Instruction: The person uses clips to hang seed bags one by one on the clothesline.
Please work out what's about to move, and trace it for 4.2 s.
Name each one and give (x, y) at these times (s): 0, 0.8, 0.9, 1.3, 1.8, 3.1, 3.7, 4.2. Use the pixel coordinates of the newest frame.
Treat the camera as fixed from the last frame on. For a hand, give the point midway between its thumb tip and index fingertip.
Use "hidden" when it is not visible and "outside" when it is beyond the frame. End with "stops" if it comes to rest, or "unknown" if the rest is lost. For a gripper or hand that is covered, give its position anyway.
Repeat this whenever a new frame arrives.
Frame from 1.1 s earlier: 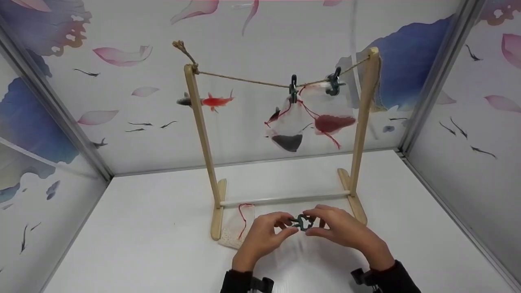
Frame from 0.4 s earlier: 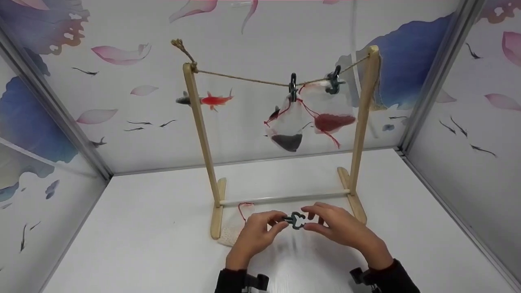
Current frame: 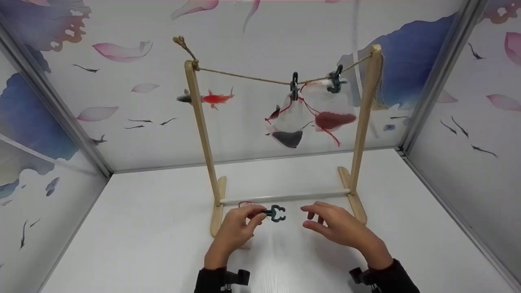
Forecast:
dark green clip: (275, 213) (219, 215) (217, 215) (215, 220) (218, 222) (214, 198) (213, 178) (217, 140)
mesh bag of white seeds with red drawstring: (237, 226) (237, 226) (237, 226) (237, 226) (238, 225) (242, 213) (246, 191) (246, 157)
left hand: (270, 213) (215, 216) (213, 217) (211, 221) (215, 223) (209, 200) (207, 180) (209, 143)
right hand: (305, 218) (274, 209) (270, 209) (259, 213) (254, 217) (250, 199) (252, 177) (253, 141)

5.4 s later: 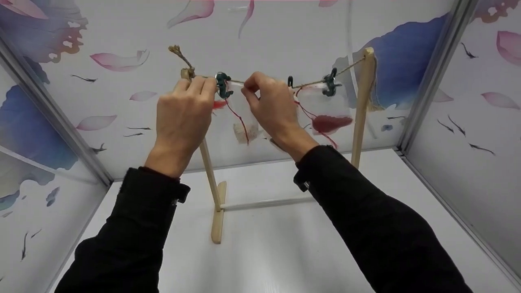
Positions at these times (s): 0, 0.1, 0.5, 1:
dark green clip: (222, 85) (224, 83) (232, 88) (237, 91)
left hand: (212, 87) (213, 86) (221, 90) (230, 89)

